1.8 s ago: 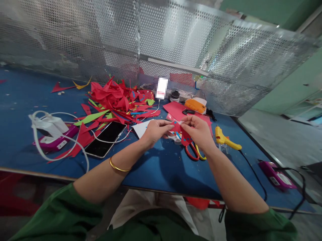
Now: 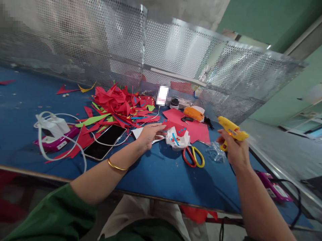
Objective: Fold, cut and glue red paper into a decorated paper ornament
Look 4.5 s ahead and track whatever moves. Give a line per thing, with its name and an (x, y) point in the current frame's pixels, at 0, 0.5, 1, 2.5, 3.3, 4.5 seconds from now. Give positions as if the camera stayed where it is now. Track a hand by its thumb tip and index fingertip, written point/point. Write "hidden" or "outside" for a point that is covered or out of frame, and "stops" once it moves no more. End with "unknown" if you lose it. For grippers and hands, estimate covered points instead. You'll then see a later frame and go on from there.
red paper ornament with blue dots: (174, 128) (171, 122) (174, 124) stops
yellow hot glue gun: (231, 130) (183, 134) (181, 137) stops
right hand: (221, 131)/(219, 134) (175, 139)/(177, 137) (174, 141)/(177, 139) (174, 140)/(178, 141) stops

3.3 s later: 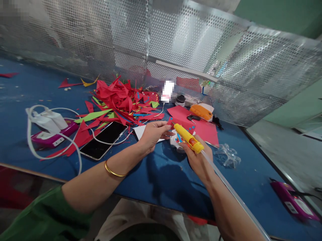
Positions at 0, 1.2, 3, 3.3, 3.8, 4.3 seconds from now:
red paper ornament with blue dots: (182, 124) (182, 124) (167, 112) (160, 105) (152, 102) (152, 103)
yellow hot glue gun: (189, 139) (189, 139) hidden hidden (233, 151) (233, 151)
left hand: (173, 125)/(174, 126) (172, 125)/(174, 125) (159, 114)/(157, 113) (153, 109)/(152, 109) (146, 107)/(145, 106) (147, 107)/(148, 107)

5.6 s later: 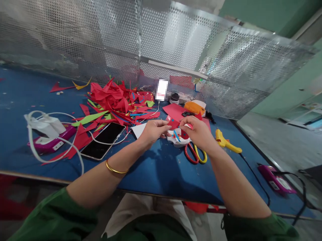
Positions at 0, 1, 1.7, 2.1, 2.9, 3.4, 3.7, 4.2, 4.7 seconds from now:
red paper ornament with blue dots: (179, 124) (177, 125) (178, 125) (177, 125) (178, 128) (176, 129) (177, 129) (180, 132) (180, 132)

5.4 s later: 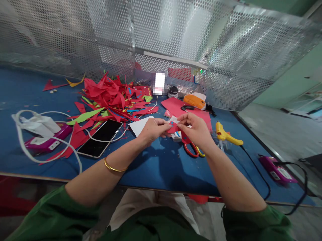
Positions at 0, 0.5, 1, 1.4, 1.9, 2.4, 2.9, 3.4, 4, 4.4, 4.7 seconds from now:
red paper ornament with blue dots: (178, 129) (177, 128) (176, 127) (179, 126) (173, 118) (172, 115) (170, 113) (174, 114) stops
yellow hot glue gun: (224, 135) (224, 135) (224, 135) (224, 135) (219, 131) (229, 124) (192, 121) (186, 130) stops
left hand: (172, 126)/(172, 128) (173, 117)/(169, 130) (174, 119)/(170, 130) (173, 123)/(172, 128) (167, 117)/(164, 121) (165, 118)/(164, 119) (164, 117)/(164, 118) (166, 119)/(166, 119) stops
right hand: (178, 124)/(178, 121) (178, 124)/(177, 121) (178, 125)/(177, 121) (183, 120)/(183, 117) (226, 139)/(220, 134) (225, 131)/(225, 128) (188, 126)/(182, 126) (181, 134)/(180, 136) stops

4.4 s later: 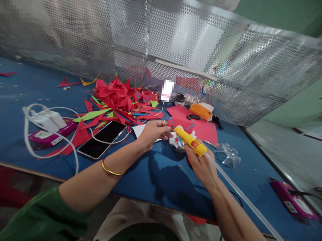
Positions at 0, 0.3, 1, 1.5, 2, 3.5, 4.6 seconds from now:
red paper ornament with blue dots: (181, 124) (182, 124) (183, 125) (184, 125) (184, 125) (178, 119) (150, 101)
yellow hot glue gun: (191, 141) (191, 141) (191, 141) (191, 140) (192, 140) hidden (234, 152)
left hand: (172, 128)/(173, 128) (172, 128)/(173, 128) (172, 128)/(173, 128) (172, 129)/(174, 128) (172, 129)/(174, 128) (166, 121)/(163, 118) (148, 108)/(148, 106)

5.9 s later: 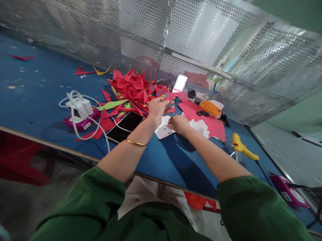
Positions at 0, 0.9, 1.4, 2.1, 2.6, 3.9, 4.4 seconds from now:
red paper ornament with blue dots: (172, 97) (173, 98) (187, 105) (200, 125) (202, 124) stops
left hand: (169, 101)/(170, 98) (170, 103)/(170, 102) (177, 107)/(178, 107) (195, 128)/(195, 125) (199, 128)/(199, 129) (199, 126)/(198, 127) (198, 128)/(198, 130)
right hand: (169, 124)/(169, 124) (170, 124)/(169, 125) (188, 121)/(185, 122) (206, 127)/(203, 128) (207, 126)/(204, 128) (203, 124)/(199, 125) (203, 124)/(201, 126)

